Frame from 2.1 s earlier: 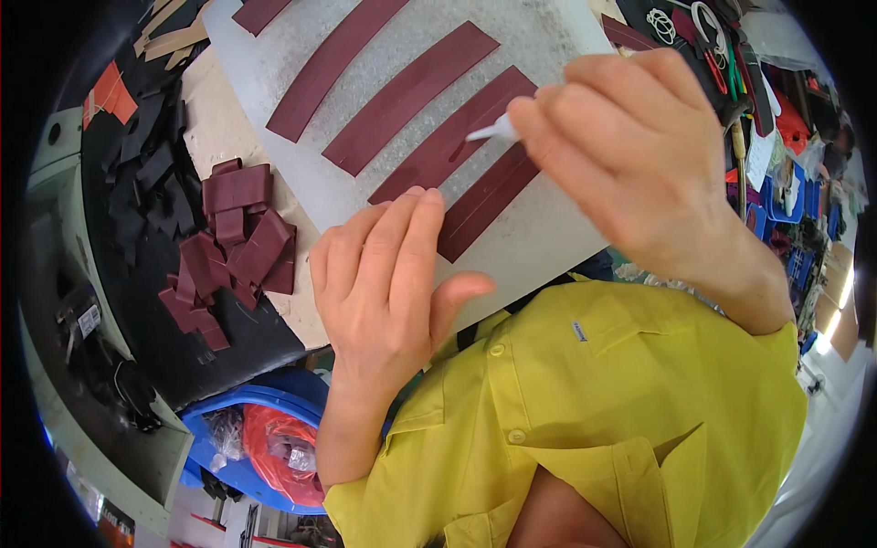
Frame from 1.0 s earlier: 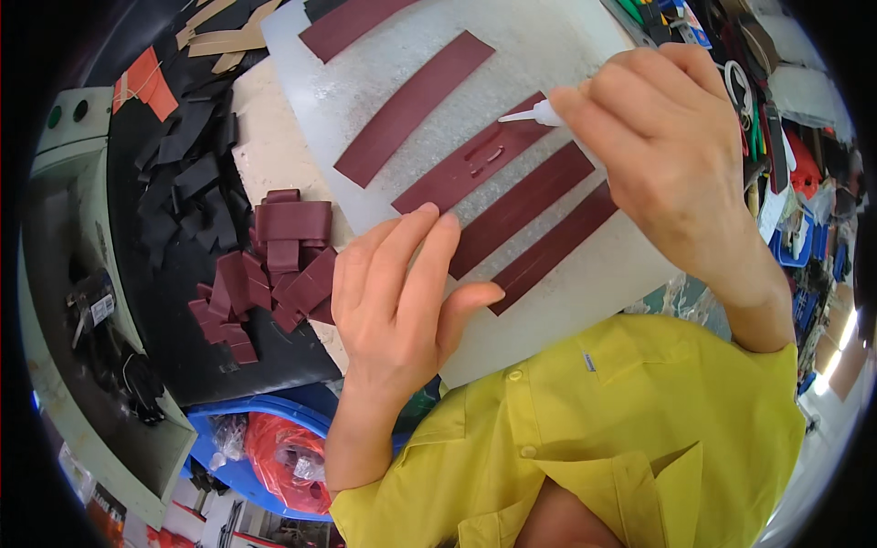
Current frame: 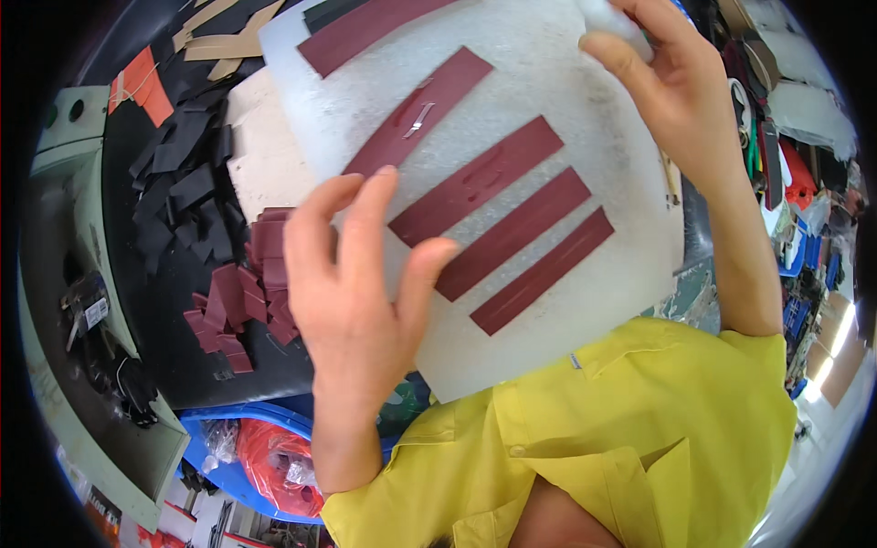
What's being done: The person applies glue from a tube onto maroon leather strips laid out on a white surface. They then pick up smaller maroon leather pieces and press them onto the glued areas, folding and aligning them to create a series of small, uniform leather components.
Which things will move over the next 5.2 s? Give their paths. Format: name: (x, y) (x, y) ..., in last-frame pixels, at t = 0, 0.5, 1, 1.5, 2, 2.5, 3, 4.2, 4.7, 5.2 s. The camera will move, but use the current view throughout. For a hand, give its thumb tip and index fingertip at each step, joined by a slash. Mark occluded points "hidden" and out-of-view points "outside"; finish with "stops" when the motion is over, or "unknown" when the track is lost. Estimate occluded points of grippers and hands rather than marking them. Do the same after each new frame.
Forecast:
white glue bottle: (612, 19) (636, 84) (651, 152) (656, 216) (583, 272) (664, 207) (625, 66) stops
narrow maroon leather strip: (544, 273) (544, 273) (544, 273) (544, 273) (544, 273) (544, 273) (545, 275) (543, 294) (543, 288) (538, 294)
left hand: (437, 232)/(392, 173) (468, 320)/(466, 302) (489, 314)/(484, 288) (492, 313)/(491, 288) (493, 311)/(493, 287) (490, 312)/(490, 287) (483, 318)/(468, 290) (504, 326)/(529, 296) (502, 328)/(518, 295) (505, 330)/(523, 300)
right hand: (582, 42)/(574, 5) (633, 89)/(646, 49) (619, 65)/(648, 15) (636, 235)/(640, 191) (619, 294)/(604, 258) (650, 210)/(650, 176) (635, 120)/(641, 88) (587, 300)/(551, 281) stops

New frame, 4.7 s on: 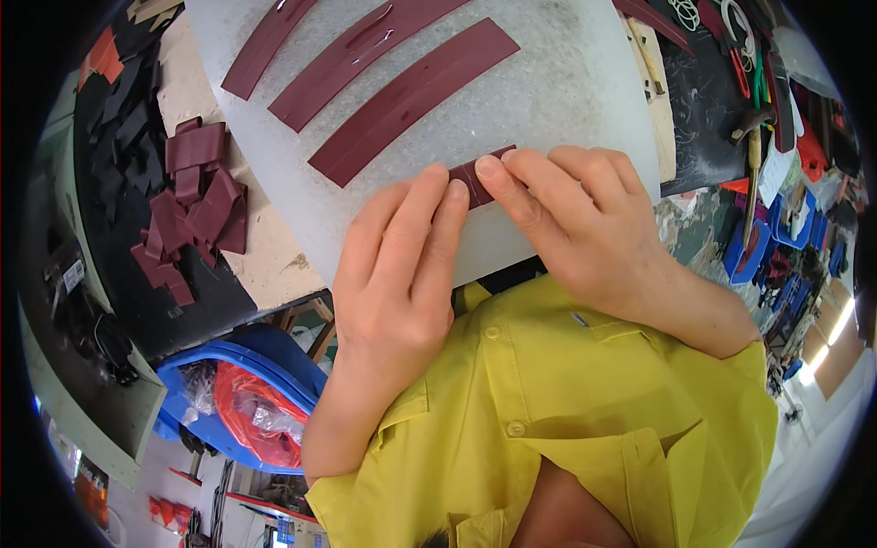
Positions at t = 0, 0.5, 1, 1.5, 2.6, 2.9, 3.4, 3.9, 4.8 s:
wide maroon leather strip: (359, 48) (359, 48) (369, 58) (378, 48) (378, 54) (390, 56) (362, 46) stops
wide maroon leather strip: (270, 34) (270, 34) (270, 34) (270, 34) (270, 34) (270, 34) (291, 14) outside (303, 6)
left hand: (432, 236)/(444, 189) (431, 236)/(450, 195) (317, 121)/(293, 95) (365, 101)/(349, 57) (346, 125)/(356, 67) (353, 117)/(358, 82) (267, 90)/(242, 73) (304, 41)/(281, 17) (311, 67)/(297, 17)
right hand: (535, 211)/(488, 165) (536, 204)/(491, 163) (463, 4)/outside (469, 48)/(392, 14) (479, 95)/(400, 39) (455, 98)/(409, 60) outside outside (418, 8)/outside

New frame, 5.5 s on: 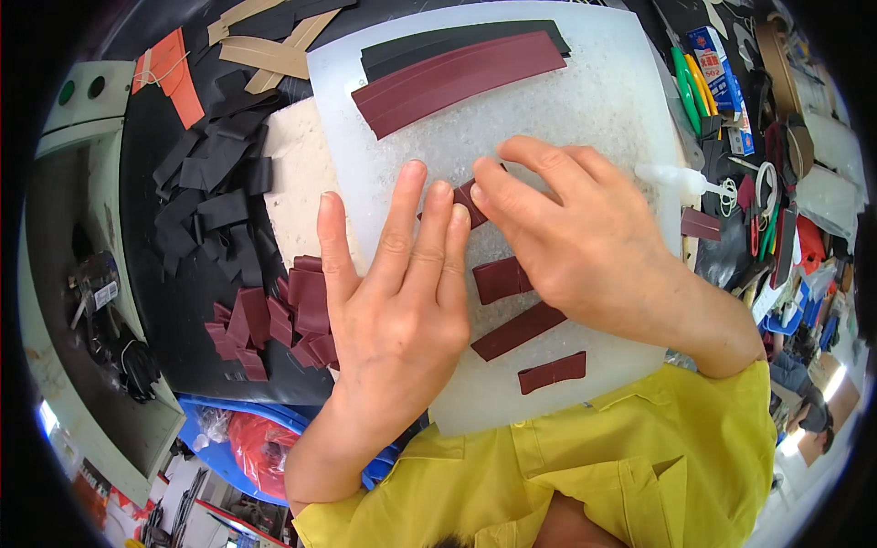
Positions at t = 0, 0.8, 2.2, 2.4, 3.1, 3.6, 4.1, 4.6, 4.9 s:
white glue bottle: (674, 178) (676, 161) (569, 321) (591, 319) (659, 138) (644, 133) stops
maroon leather strip: (521, 330) (521, 330) (521, 330) (521, 330) (553, 307) (557, 304) (550, 329) (545, 316) (541, 311)
left hand: (423, 265)/(448, 216) (455, 366)/(491, 352) (479, 369)/(496, 349) (478, 370)/(496, 350) (492, 339)/(476, 322) (491, 337)/(488, 333) (508, 331)/(508, 334) (506, 341)/(533, 320) unknown
right hand: (519, 232)/(494, 197) (651, 178)/(663, 137) (614, 338)/(602, 303) (621, 337)/(611, 306) (653, 135)/(655, 110) (630, 230)/(638, 204) (581, 310)/(586, 299) (589, 328)/(561, 311) (579, 339)/(563, 308)

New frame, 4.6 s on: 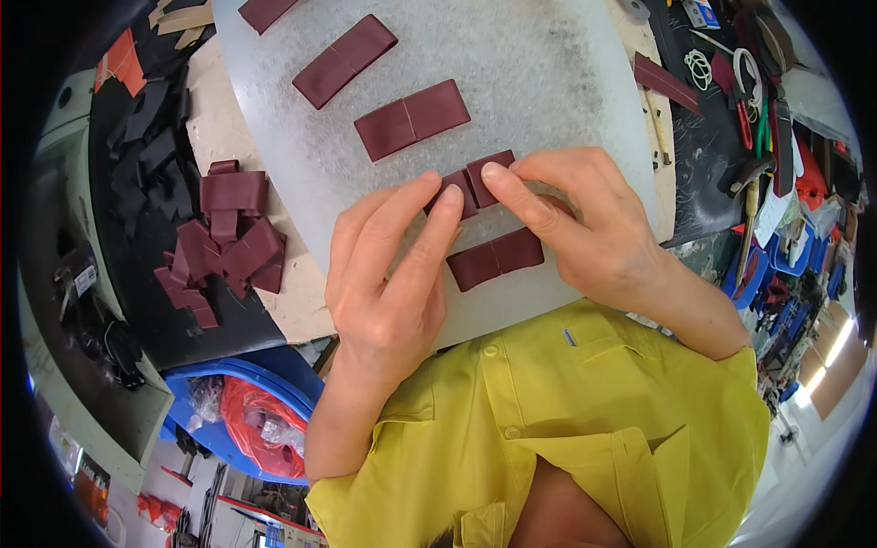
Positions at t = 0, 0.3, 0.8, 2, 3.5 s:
right hand: (547, 212)/(489, 177) (534, 226)/(495, 176) (532, 215)/(490, 174) (533, 269)/(533, 241) (625, 96)/(630, 71)

